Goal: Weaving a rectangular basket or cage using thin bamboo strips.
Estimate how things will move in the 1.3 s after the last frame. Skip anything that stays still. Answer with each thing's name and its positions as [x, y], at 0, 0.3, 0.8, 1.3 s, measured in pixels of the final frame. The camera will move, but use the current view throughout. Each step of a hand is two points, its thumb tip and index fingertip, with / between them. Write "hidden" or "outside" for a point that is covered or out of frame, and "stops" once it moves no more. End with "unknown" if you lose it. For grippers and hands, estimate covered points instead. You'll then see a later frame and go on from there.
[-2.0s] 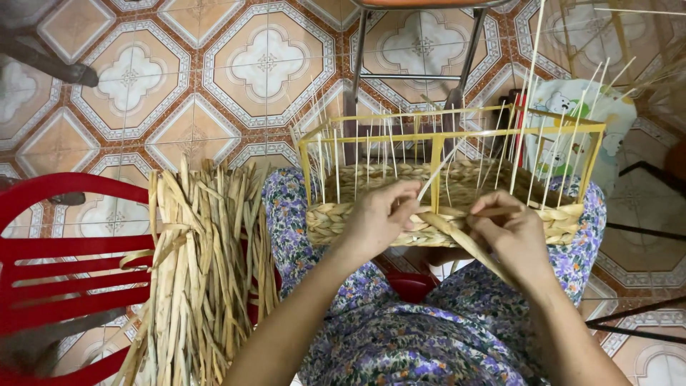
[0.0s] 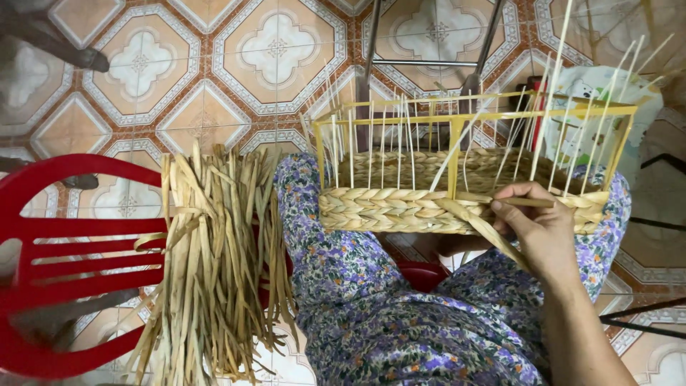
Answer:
long dried reed strand: hidden hidden [214, 215] [244, 170]
left hand: [407, 379]/[407, 370] [341, 293]/[337, 284] [235, 220]/[224, 220] [246, 200]/[252, 195]
right hand: [496, 203]/[499, 196] [501, 205]/[503, 197] [555, 205]/[558, 201] [509, 315]/[501, 285]

